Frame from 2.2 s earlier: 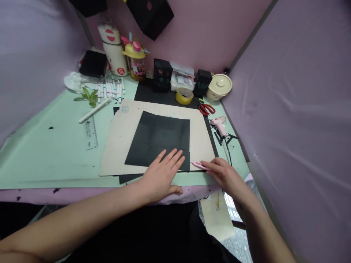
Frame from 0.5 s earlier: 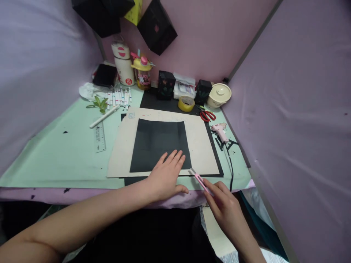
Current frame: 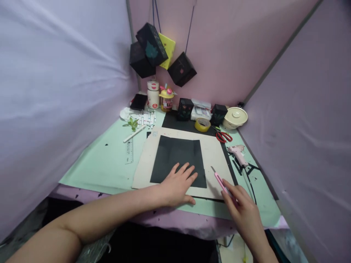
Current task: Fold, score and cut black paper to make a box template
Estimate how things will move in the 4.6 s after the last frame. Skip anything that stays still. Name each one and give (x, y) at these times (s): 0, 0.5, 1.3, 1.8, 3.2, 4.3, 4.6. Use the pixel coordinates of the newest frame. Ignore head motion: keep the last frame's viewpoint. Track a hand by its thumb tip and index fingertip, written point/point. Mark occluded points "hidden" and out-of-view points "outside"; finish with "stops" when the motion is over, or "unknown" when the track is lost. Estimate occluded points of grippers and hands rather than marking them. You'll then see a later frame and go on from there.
black paper sheet: (179, 160) (176, 156) (171, 154) (170, 155) (165, 149) (168, 155) (168, 155)
pink craft knife: (220, 181) (201, 152) (200, 154) (200, 155) (184, 204) (188, 213) (184, 214)
left hand: (198, 203)/(198, 174) (199, 185)/(198, 165) (191, 161)/(191, 151) (191, 160)/(190, 150) (182, 151)/(187, 144) (181, 167)/(184, 159) (181, 167)/(184, 160)
right hand: (224, 192)/(221, 179) (202, 156)/(201, 152) (199, 160)/(200, 156) (199, 160)/(201, 156) (184, 216)/(181, 195) (187, 229)/(185, 201) (183, 231)/(181, 200)

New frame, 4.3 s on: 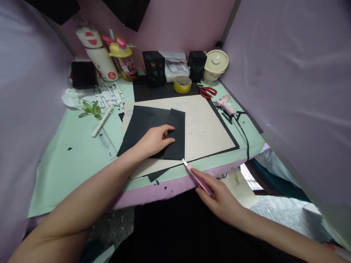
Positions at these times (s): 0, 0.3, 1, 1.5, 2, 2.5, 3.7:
black paper sheet: (155, 132) (155, 132) (155, 134) (156, 135) (155, 136) (153, 140) (153, 140)
pink craft knife: (196, 177) (193, 180) (196, 174) (191, 175) (196, 170) (196, 168) (199, 151)
left hand: (174, 139)/(175, 130) (175, 140)/(175, 131) (175, 143)/(175, 132) (177, 140)/(175, 132) (177, 144)/(179, 136) (182, 161)/(186, 154) (182, 162)/(187, 154)
right hand: (199, 189)/(190, 168) (197, 192)/(186, 170) (202, 191)/(193, 167) (200, 191)/(188, 169) (202, 191)/(194, 165) (206, 186)/(195, 164) (211, 156)/(195, 149)

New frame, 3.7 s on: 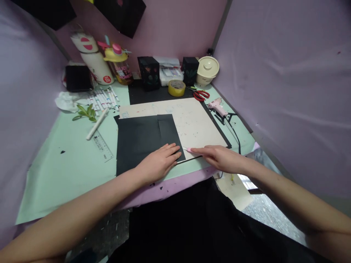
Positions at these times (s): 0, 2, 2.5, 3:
pink craft knife: (193, 151) (178, 119) stops
right hand: (204, 156)/(189, 149) (183, 124)/(177, 118) stops

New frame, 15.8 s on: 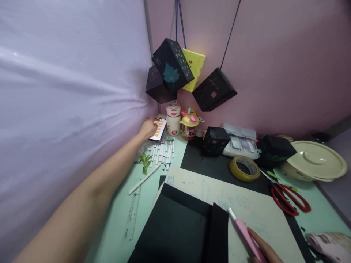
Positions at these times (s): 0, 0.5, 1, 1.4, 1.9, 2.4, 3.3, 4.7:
pink craft knife: hidden hidden (246, 234) (246, 233) (246, 233) (245, 232) (246, 227) (259, 236)
left hand: (155, 125)/(159, 115) (144, 134)/(147, 123) (145, 143)/(149, 138) (144, 144)/(147, 140) (147, 140)/(151, 126) (149, 140)/(153, 127) (160, 148)/(161, 146) (158, 144)/(161, 144)

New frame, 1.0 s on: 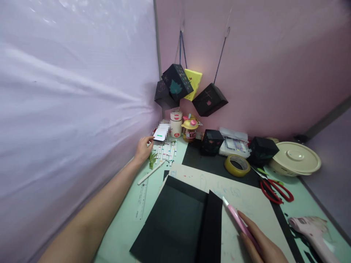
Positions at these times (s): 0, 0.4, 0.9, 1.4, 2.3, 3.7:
pink craft knife: (237, 218) (237, 216) (237, 215) (236, 215) (237, 211) (246, 214)
left hand: (152, 142)/(155, 138) (151, 143)/(153, 141) (154, 140)/(157, 129) (155, 141)/(159, 130) (165, 146)/(166, 144) (163, 142)/(166, 142)
right hand: (242, 235)/(236, 213) (243, 232)/(237, 212) (242, 231)/(236, 212) (242, 232)/(237, 213) (242, 227)/(236, 209) (247, 226)/(242, 208)

